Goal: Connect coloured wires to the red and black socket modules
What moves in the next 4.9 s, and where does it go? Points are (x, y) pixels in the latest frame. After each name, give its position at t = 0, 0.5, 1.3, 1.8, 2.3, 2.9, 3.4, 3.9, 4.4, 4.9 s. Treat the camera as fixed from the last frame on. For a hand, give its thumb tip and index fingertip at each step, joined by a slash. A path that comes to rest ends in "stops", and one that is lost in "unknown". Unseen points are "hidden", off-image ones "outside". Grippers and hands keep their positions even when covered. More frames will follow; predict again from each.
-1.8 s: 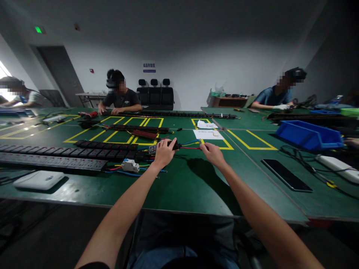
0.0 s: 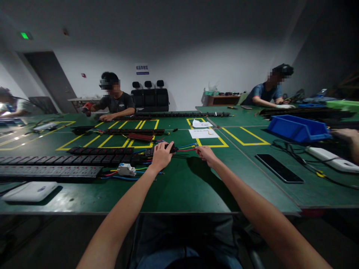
left hand: (173, 152)/(173, 142) (174, 153)/(173, 143) (175, 155)/(174, 146) (176, 157)/(179, 156) stops
right hand: (195, 148)/(198, 152) (199, 146)/(199, 150) (195, 157)/(194, 157) (192, 154)/(191, 154) (190, 152)/(190, 152) (191, 152)/(190, 154) (197, 150)/(197, 152) (199, 154)/(196, 156) (199, 155)/(197, 159) (200, 152)/(197, 154)

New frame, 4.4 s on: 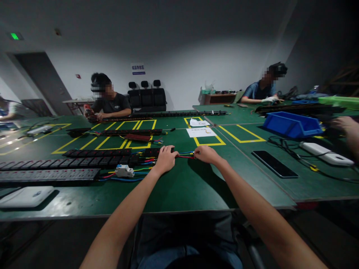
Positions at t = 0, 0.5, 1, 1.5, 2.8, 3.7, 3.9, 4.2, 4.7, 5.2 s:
left hand: (173, 157)/(178, 156) (173, 157)/(178, 154) (173, 156)/(178, 154) (173, 157)/(178, 154) (175, 154)/(173, 145) stops

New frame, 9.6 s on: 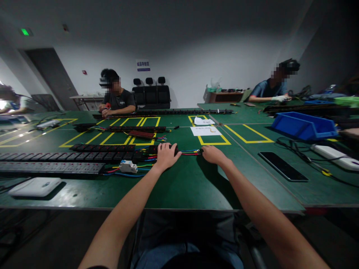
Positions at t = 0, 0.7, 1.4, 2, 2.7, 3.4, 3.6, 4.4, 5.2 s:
black socket module with coloured wires: (165, 151) (165, 151) (165, 151) (164, 151) (164, 151) (161, 149) (162, 148) (131, 138) (128, 139)
left hand: (180, 152)/(176, 144) (180, 152)/(176, 144) (180, 152)/(176, 145) (180, 153)/(176, 143) (179, 153)/(174, 146) (176, 151)/(175, 145) (177, 153)/(176, 144) (145, 142)/(144, 137) (144, 142)/(144, 142)
right hand: (203, 151)/(203, 153) (203, 152)/(203, 153) (197, 152)/(196, 153) (195, 154)/(194, 150) (203, 146)/(206, 143) (203, 150)/(205, 148) stops

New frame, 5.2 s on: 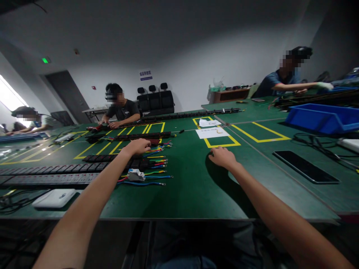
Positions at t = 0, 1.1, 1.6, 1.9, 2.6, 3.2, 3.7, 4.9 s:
black socket module with coloured wires: (138, 164) (141, 163) (152, 164) stops
left hand: (150, 149)/(151, 149) (153, 170)/(155, 160) (181, 164)/(175, 159) (192, 164)/(188, 159) stops

